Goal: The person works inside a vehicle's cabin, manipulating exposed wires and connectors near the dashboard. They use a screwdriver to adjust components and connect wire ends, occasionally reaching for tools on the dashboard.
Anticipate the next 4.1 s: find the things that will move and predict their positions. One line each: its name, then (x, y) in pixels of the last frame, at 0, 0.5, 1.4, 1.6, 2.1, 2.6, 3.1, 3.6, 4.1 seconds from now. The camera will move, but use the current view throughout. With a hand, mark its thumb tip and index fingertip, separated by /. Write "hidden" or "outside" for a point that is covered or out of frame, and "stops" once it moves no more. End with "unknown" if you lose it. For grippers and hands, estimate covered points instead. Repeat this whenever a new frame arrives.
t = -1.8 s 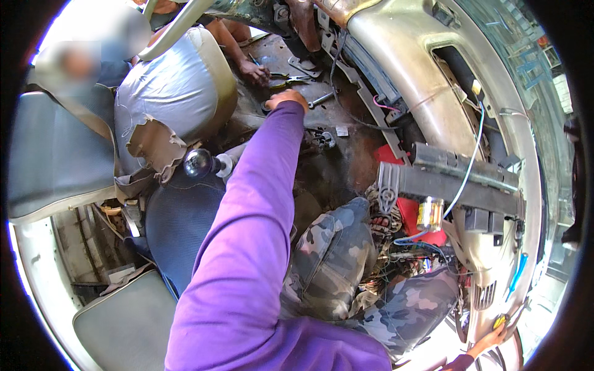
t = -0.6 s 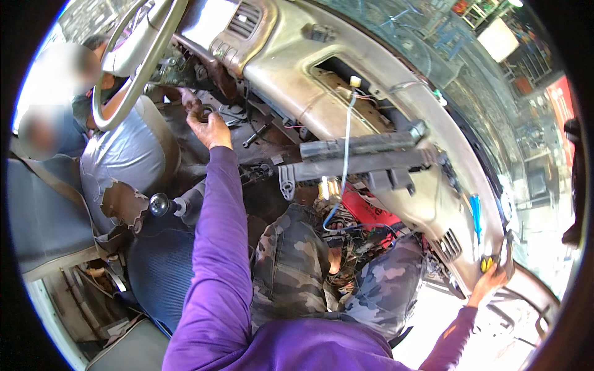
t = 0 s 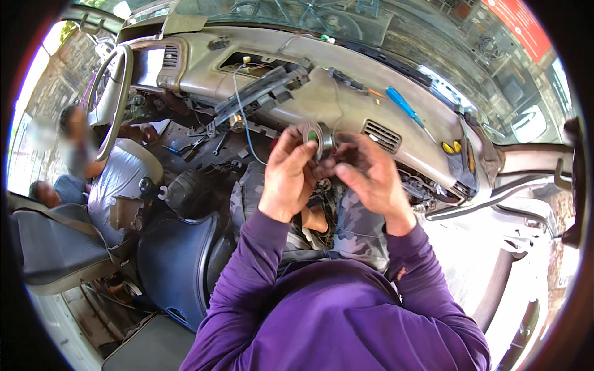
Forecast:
roll of black electrical tape: (318, 141) (346, 167) (348, 184) (350, 180) (350, 175) (322, 149) (303, 43) (255, 57) (250, 70)
light blue wire with connector: (249, 139) (249, 139) (249, 139) (249, 139) (249, 139) (249, 139) (249, 139) (244, 134) (238, 130)
left hand: (307, 142)/(311, 126) (329, 174)/(332, 153) (340, 188)/(340, 167) (342, 189)/(340, 167) (334, 181)/(331, 170) (303, 133)/(299, 128) (228, 63)/(220, 61) (232, 69)/(228, 71) (243, 52)/(239, 51)
right hand: (339, 170)/(340, 142) (349, 192)/(351, 172) (354, 203)/(346, 188) (353, 198)/(348, 181) (351, 197)/(351, 180) (319, 166)/(315, 140) (299, 44)/(297, 50) (253, 62)/(255, 64) (249, 70)/(251, 74)

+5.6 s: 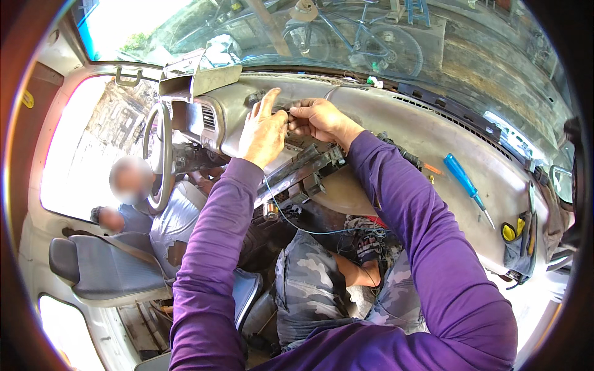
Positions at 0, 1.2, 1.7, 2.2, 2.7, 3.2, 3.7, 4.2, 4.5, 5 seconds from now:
roll of black electrical tape: (287, 115) (280, 123) (285, 115) (285, 124) (282, 130) (281, 106) (290, 120) (283, 130) (287, 111) (286, 116)
left hand: (283, 122)/(282, 116) (275, 118)/(270, 113) (281, 119)/(279, 113) (274, 115)/(271, 113) (272, 117)/(269, 117) (278, 113)/(276, 111) (274, 115)/(272, 112) (275, 116)/(272, 114) (275, 114)/(274, 111) (284, 122)/(279, 113)
right hand: (289, 103)/(289, 112) (281, 125)/(288, 135) (297, 96)/(291, 101) (287, 110)/(283, 119) (285, 126)/(289, 132) (299, 88)/(289, 100) (290, 109)/(286, 121) (287, 122)/(293, 131) (292, 100)/(287, 112) (288, 120)/(289, 115)

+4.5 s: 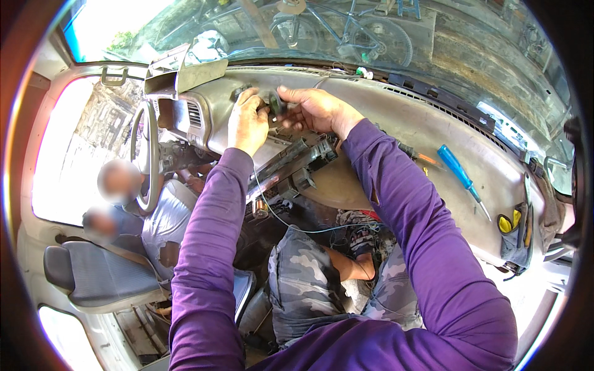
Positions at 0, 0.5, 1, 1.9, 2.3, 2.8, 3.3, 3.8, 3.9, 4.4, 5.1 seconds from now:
roll of black electrical tape: (276, 103) (274, 108) (273, 113) (274, 104) (283, 116) (274, 124) (276, 119) (284, 98) (280, 101) (277, 113) (275, 111)
left hand: (264, 107)/(262, 104) (273, 114)/(267, 106) (270, 111)/(271, 97) (278, 120)/(276, 116) (278, 109)/(275, 113) (270, 101)/(264, 105) (264, 107)/(262, 112) (274, 110)/(272, 107) (272, 110)/(269, 107) (265, 104)/(264, 105) (265, 103)/(263, 102)
right hand: (280, 92)/(276, 105) (277, 112)/(278, 108) (281, 109)/(280, 106) (280, 111)/(280, 107) (282, 108)/(282, 105) (278, 110)/(278, 106) (274, 101)/(288, 111) (282, 95)/(281, 105) (279, 102)/(282, 114) (280, 119)/(275, 107) (279, 119)/(277, 107)

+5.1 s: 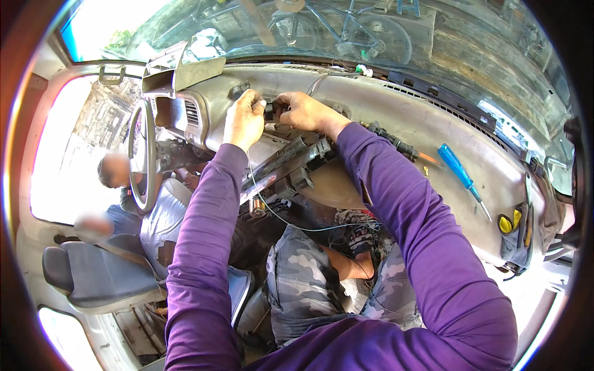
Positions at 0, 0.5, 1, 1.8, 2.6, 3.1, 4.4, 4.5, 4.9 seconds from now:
roll of black electrical tape: (271, 111) (274, 111) (269, 97) (271, 98) (274, 107) (281, 119) (274, 123) (277, 115) (296, 79)
left hand: (260, 102)/(259, 102) (262, 103)/(259, 103) (263, 105)/(262, 103) (272, 106)/(272, 100) (277, 124)/(274, 126) (274, 110)/(273, 118) (272, 112)/(277, 117) (268, 111)/(274, 115) (274, 113)/(272, 119)
right hand: (276, 119)/(273, 107) (274, 125)/(274, 107) (272, 99)/(282, 113) (276, 108)/(275, 108) (277, 112)/(277, 111) (277, 113)/(277, 110) (271, 113)/(279, 118) (268, 107)/(275, 117) (301, 64)/(288, 77)

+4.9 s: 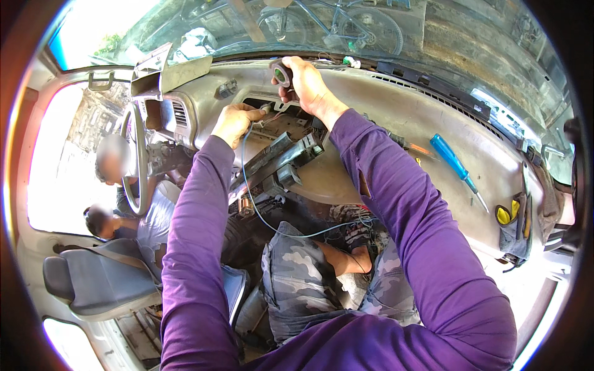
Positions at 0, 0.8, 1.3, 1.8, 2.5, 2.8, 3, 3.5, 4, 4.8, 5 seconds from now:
roll of black electrical tape: (281, 73) (280, 82) (282, 82) (280, 84) (279, 87) (279, 85) (277, 86) (277, 90) hidden hidden hidden
left hand: (262, 109)/(260, 115) (271, 115)/(267, 120) (260, 105)/(255, 106) (272, 112)/(263, 111) (265, 113)/(262, 112) (268, 110)/(265, 111) (267, 116)/(264, 116) (267, 121)/(267, 119) (266, 111)/(267, 120) (265, 107)/(273, 113) (264, 107)/(275, 109)
right hand: (286, 58)/(273, 71) (283, 66)/(274, 80) (283, 66)/(275, 81) (280, 69)/(275, 81) (275, 76)/(269, 85) (276, 74)/(272, 81) (274, 76)/(271, 82) (272, 77)/(269, 89) (257, 117)/(263, 123) (273, 131)/(284, 131) (276, 127)/(286, 128)

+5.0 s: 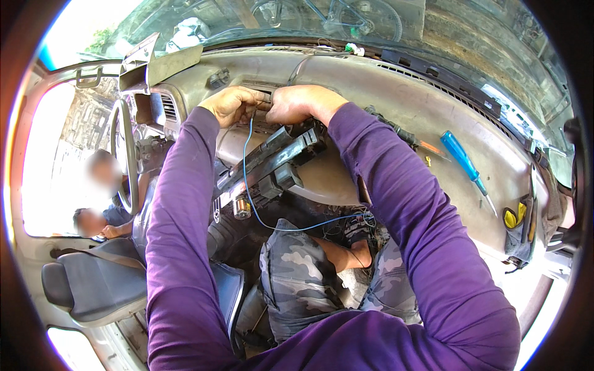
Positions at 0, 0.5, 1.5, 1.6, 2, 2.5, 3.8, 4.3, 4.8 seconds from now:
light blue wire with connector: (253, 206) (257, 198) (265, 194) stops
left hand: (257, 98)/(269, 99) (252, 95)/(258, 95) (257, 107)/(259, 102) (260, 105)/(261, 101) (257, 102)/(255, 101) (264, 103)/(265, 102) (264, 103)/(263, 105) (262, 101)/(264, 96) (256, 103)/(258, 100)
right hand: (270, 120)/(281, 121) (242, 110)/(242, 105) (271, 104)/(278, 101) (269, 87)/(278, 86) (266, 80)/(277, 80) (266, 82)/(277, 82) (281, 116)/(285, 114) (268, 91)/(278, 93) (254, 104)/(272, 99)

